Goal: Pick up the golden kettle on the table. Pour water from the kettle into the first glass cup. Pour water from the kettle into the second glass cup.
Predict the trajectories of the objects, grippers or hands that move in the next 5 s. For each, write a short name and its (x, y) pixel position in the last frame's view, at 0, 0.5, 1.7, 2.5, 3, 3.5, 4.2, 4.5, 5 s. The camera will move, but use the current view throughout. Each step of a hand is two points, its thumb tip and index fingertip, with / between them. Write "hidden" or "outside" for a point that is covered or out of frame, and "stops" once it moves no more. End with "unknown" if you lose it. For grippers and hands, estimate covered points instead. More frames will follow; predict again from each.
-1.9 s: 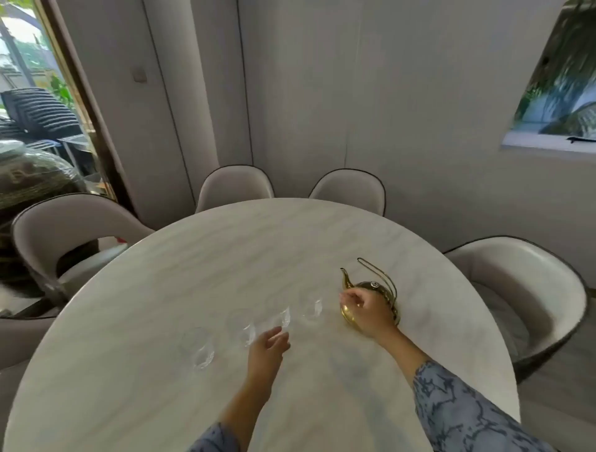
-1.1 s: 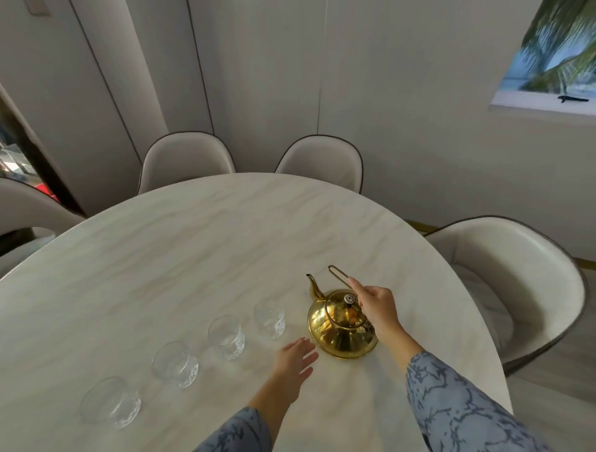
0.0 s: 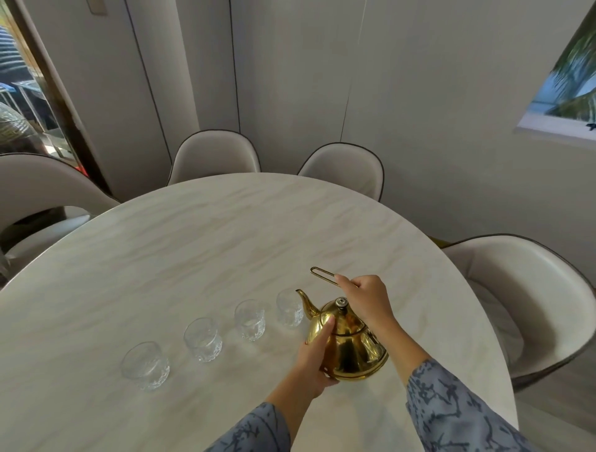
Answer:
golden kettle: (346, 341) (346, 343) (354, 329) (359, 327) (359, 327) (356, 327) (349, 336) (345, 336) (317, 346)
left hand: (342, 314)/(334, 332) (338, 321)/(342, 347) (347, 304)/(347, 336) (349, 302)/(352, 335) (350, 299)/(353, 333) (346, 300)/(351, 334) (343, 308)/(338, 335) (341, 314)/(329, 332) (304, 319)/(308, 347)
right hand: (337, 275)/(355, 301) (328, 276)/(343, 293) (325, 258)/(340, 269) (326, 256)/(340, 265) (326, 256)/(340, 265) (323, 256)/(336, 265) (331, 269)/(347, 287) (332, 268)/(348, 293) (294, 270)/(296, 294)

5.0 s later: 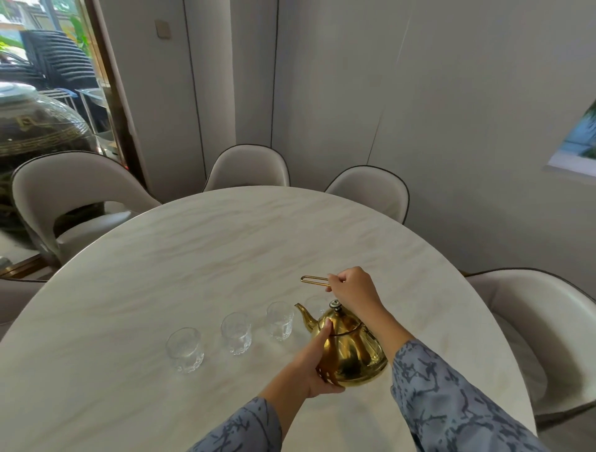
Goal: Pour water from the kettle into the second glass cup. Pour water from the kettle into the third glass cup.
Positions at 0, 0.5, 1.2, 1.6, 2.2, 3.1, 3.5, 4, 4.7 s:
golden kettle: (349, 347) (334, 345) (335, 338) (339, 338) (337, 341) (331, 343) (329, 351) (316, 355) (294, 357)
left hand: (338, 321)/(336, 349) (323, 316)/(326, 355) (324, 311)/(328, 346) (329, 312)/(334, 347) (329, 313)/(329, 347) (322, 318)/(323, 352) (317, 325)/(313, 352) (309, 328)/(303, 350) (281, 331)/(288, 364)
right hand: (332, 275)/(332, 297) (311, 274)/(313, 284) (310, 266)/(317, 273) (313, 266)/(318, 276) (313, 270)/(317, 281) (309, 275)/(315, 282) (317, 283)/(325, 299) (300, 288)/(315, 309) (260, 290)/(273, 295)

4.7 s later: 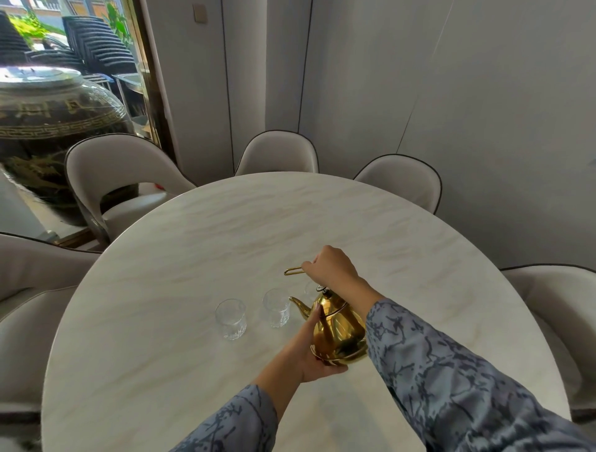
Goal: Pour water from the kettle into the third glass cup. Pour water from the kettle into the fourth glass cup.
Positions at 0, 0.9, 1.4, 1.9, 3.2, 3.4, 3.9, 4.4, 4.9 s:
golden kettle: (339, 329) (336, 319) (335, 318) (338, 313) (333, 324) (331, 322) (307, 330) (287, 329) (289, 322)
left hand: (328, 304)/(330, 336) (327, 297)/(328, 331) (329, 297)/(328, 329) (324, 289)/(333, 324) (321, 298)/(318, 324) (320, 295)/(313, 319) (290, 305)/(293, 333) (272, 304)/(287, 336) (273, 300)/(294, 330)
right hand: (308, 265)/(322, 270) (304, 259)/(314, 262) (302, 257)/(314, 261) (300, 250)/(311, 253) (307, 263)/(319, 278) (308, 260)/(318, 277) (271, 266)/(287, 276) (246, 266)/(259, 270) (245, 262)/(255, 266)

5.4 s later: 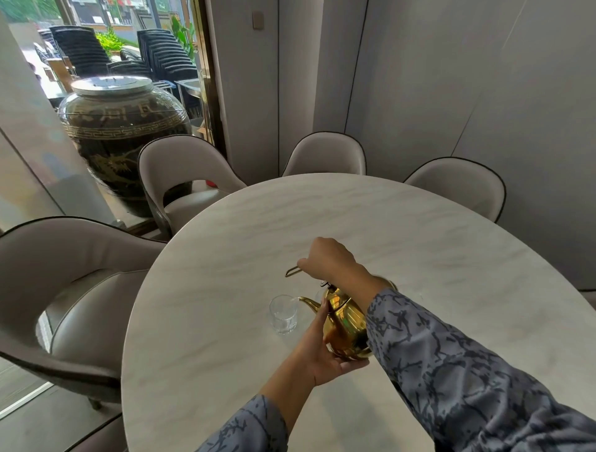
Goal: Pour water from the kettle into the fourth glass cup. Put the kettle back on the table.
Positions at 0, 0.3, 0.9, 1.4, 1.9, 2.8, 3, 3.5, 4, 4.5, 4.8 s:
golden kettle: (349, 322) (348, 323) (349, 325) (351, 319) (351, 312) (358, 334) (372, 338) (477, 357) (496, 341) (495, 330) (491, 329)
left hand: (333, 299)/(352, 332) (331, 300)/(345, 332) (338, 302)/(337, 332) (338, 298)/(344, 329) (336, 291)/(346, 322) (349, 312)/(329, 331) (368, 313)/(337, 331) (470, 329)/(442, 350) (488, 322)/(462, 341) (489, 320)/(470, 333) (484, 329)/(467, 336)
right hand: (305, 260)/(318, 265) (305, 262)/(318, 265) (312, 263)/(326, 266) (310, 260)/(322, 262) (310, 254)/(316, 260) (338, 270)/(356, 287) (364, 271)/(381, 297) (482, 292)/(495, 319) (507, 289)/(514, 313) (503, 284)/(516, 308) (503, 288)/(524, 312)

